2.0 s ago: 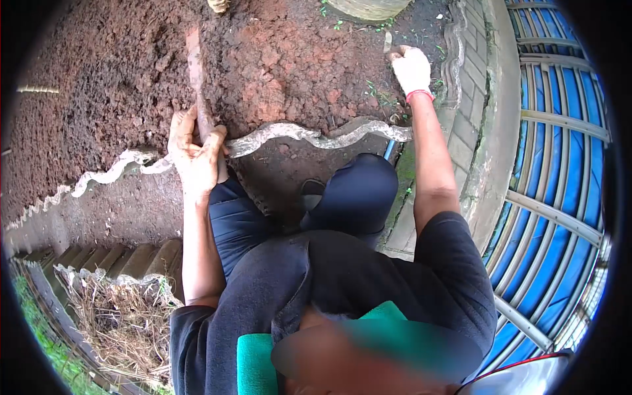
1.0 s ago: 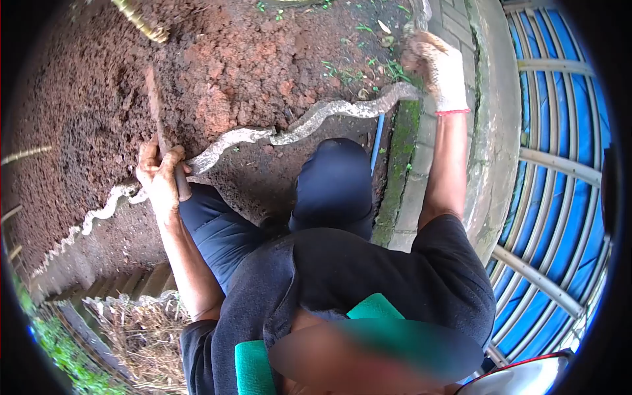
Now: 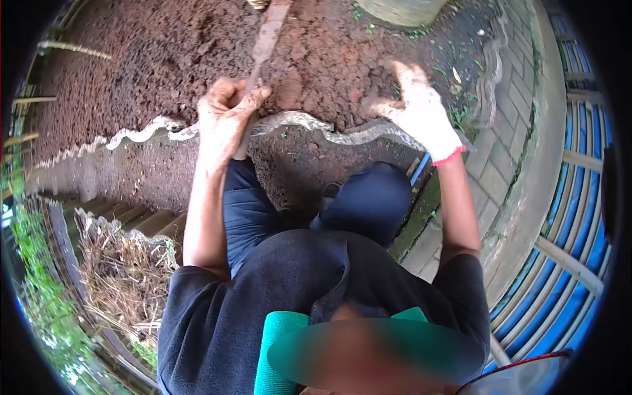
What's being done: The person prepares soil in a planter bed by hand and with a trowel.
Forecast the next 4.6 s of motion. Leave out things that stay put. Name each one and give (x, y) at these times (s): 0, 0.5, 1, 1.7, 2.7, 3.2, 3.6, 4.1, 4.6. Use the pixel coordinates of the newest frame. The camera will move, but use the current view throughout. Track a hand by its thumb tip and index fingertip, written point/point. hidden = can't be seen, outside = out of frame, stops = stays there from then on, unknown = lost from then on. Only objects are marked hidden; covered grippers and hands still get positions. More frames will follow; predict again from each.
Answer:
muddy long-bladed trowel: (257, 67) (155, 102) (159, 103) (155, 105) (412, 90) (412, 88) (408, 101) (410, 96) (394, 97)
left hand: (260, 90)/(253, 92) (165, 111)/(161, 111) (168, 111)/(164, 113) (162, 107)/(158, 110) (317, 94)/(306, 66) (269, 91)/(264, 69) (276, 93)/(272, 70) (324, 74)/(320, 67) (289, 85)/(284, 58)
right hand: (380, 104)/(394, 62) (338, 108)/(348, 46) (300, 56)/(303, 11) (319, 47)/(337, 28) (417, 116)/(419, 89) (434, 94)/(420, 68) (420, 106)/(415, 88) (421, 100)/(421, 85) (425, 102)/(419, 83)

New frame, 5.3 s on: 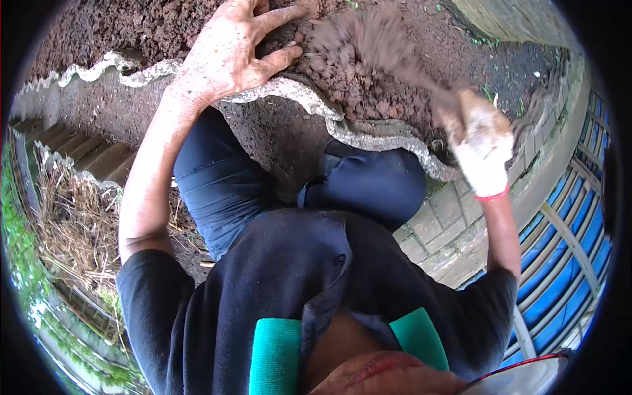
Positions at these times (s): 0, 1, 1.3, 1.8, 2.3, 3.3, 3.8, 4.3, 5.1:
muddy long-bladed trowel: (434, 89) (450, 55) (471, 95) (436, 71) (410, 28) (446, 90) (444, 50) (477, 79) (432, 13)
left hand: (290, 52)/(303, 3) (271, 43)/(264, 8) (206, 19)/outside (215, 27)/outside (217, 25)/outside (216, 31)/outside (216, 35)/outside (205, 41)/(204, 0) (206, 38)/outside
right hand: (450, 105)/(460, 83) (471, 88)/(477, 58) (487, 115)/(499, 97) (444, 87)/(460, 75) (439, 62)/(438, 50) (457, 88)/(471, 80) (467, 48)/(477, 48) (486, 112)/(483, 125) (438, 14)/(449, 33)

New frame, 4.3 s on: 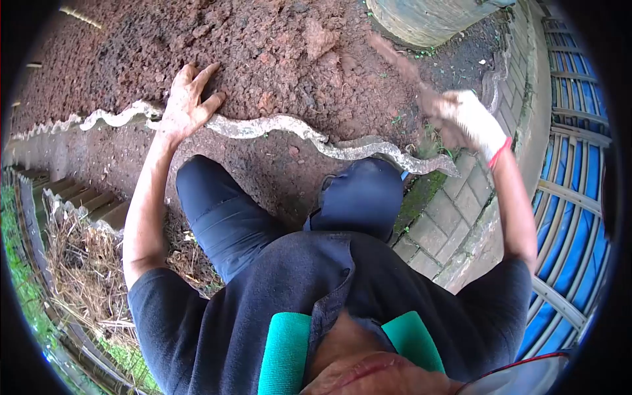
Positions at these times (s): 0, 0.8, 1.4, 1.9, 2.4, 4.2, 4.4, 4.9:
muddy long-bladed trowel: (417, 81) (371, 46) outside outside outside hidden outside outside
left hand: (218, 95)/(213, 64) (220, 92)/(211, 61) (221, 87)/(207, 59) (221, 86)/(205, 62) (204, 80)/(194, 63) (191, 81)/(184, 70) stops
right hand: (430, 102)/(434, 114) (375, 45)/(388, 56) outside/(337, 3) outside outside/(331, 1) outside outside outside

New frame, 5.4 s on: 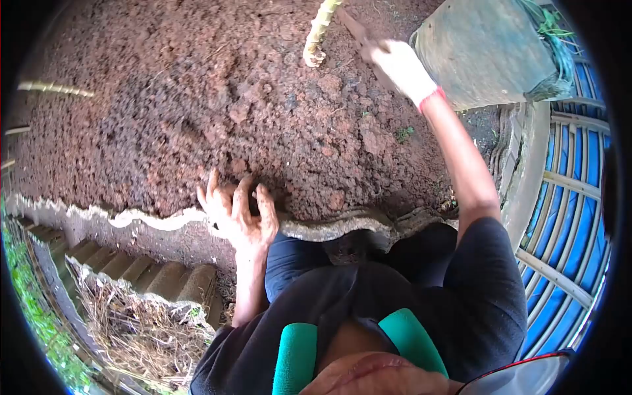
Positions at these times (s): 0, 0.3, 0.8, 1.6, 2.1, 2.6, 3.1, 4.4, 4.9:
muddy long-bladed trowel: (363, 41) (417, 114) (438, 147) hidden hidden hidden hidden (471, 155) (471, 155)
left hand: (258, 187)/(250, 176) (249, 127)/(243, 108) unknown
right hand: (369, 52)/(376, 54) (432, 144)/(436, 130) (443, 175)/(452, 164) (438, 167)/(449, 154) (441, 168)/(451, 157) (440, 164)/(447, 155) (444, 171)/(451, 162) unknown

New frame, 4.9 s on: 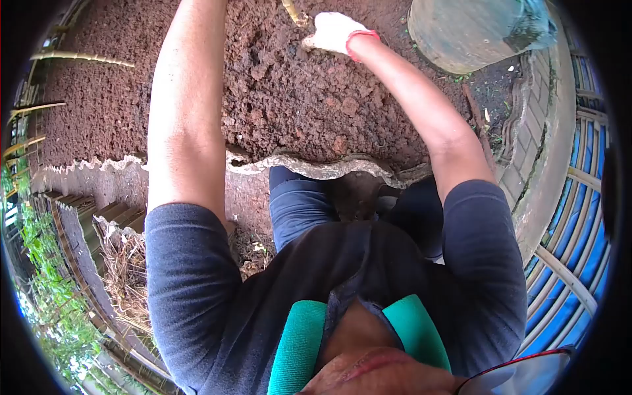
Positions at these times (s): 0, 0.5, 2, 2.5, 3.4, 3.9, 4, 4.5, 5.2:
muddy long-bladed trowel: (480, 125) (480, 125) (480, 125) (481, 119) (405, 89) (415, 89) (406, 88) (408, 78) (402, 70)

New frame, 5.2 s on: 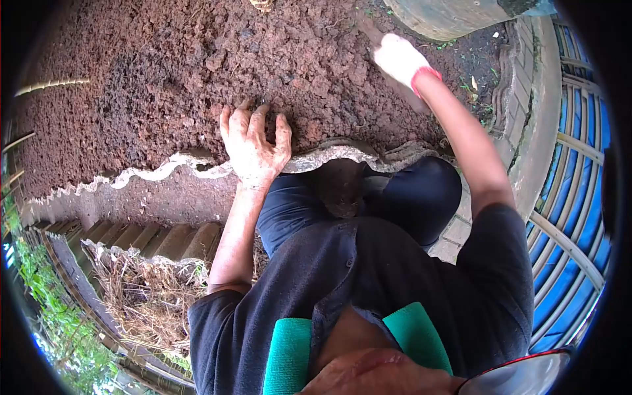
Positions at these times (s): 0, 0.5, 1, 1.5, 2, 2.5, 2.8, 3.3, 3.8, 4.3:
muddy long-bladed trowel: (377, 39) (379, 28) outside (344, 11) (346, 30) (348, 60) (362, 93) (463, 140) (414, 153) (451, 193)
small green weed clump: (353, 25) (353, 25) (353, 25) (344, 29) (333, 36) (317, 46) (337, 63) (215, 60) (213, 79) (264, 129)
left hand: (278, 115)/(266, 104) (277, 117)/(267, 106) (280, 117)/(266, 107) (281, 116)/(265, 106) (273, 117)/(261, 105) (325, 82)/(286, 63) (338, 56)/(333, 66) (209, 63)/(204, 60) (205, 78)/(197, 73) (253, 136)/(244, 137)
right hand: (375, 48)/(380, 47) (377, 36)/(385, 37) (347, 9)/(353, 7) outside outside (348, 83)/(360, 87) (360, 106)/(363, 93) (463, 138)/(468, 117) (426, 181)/(422, 162) (447, 217)/(447, 194)

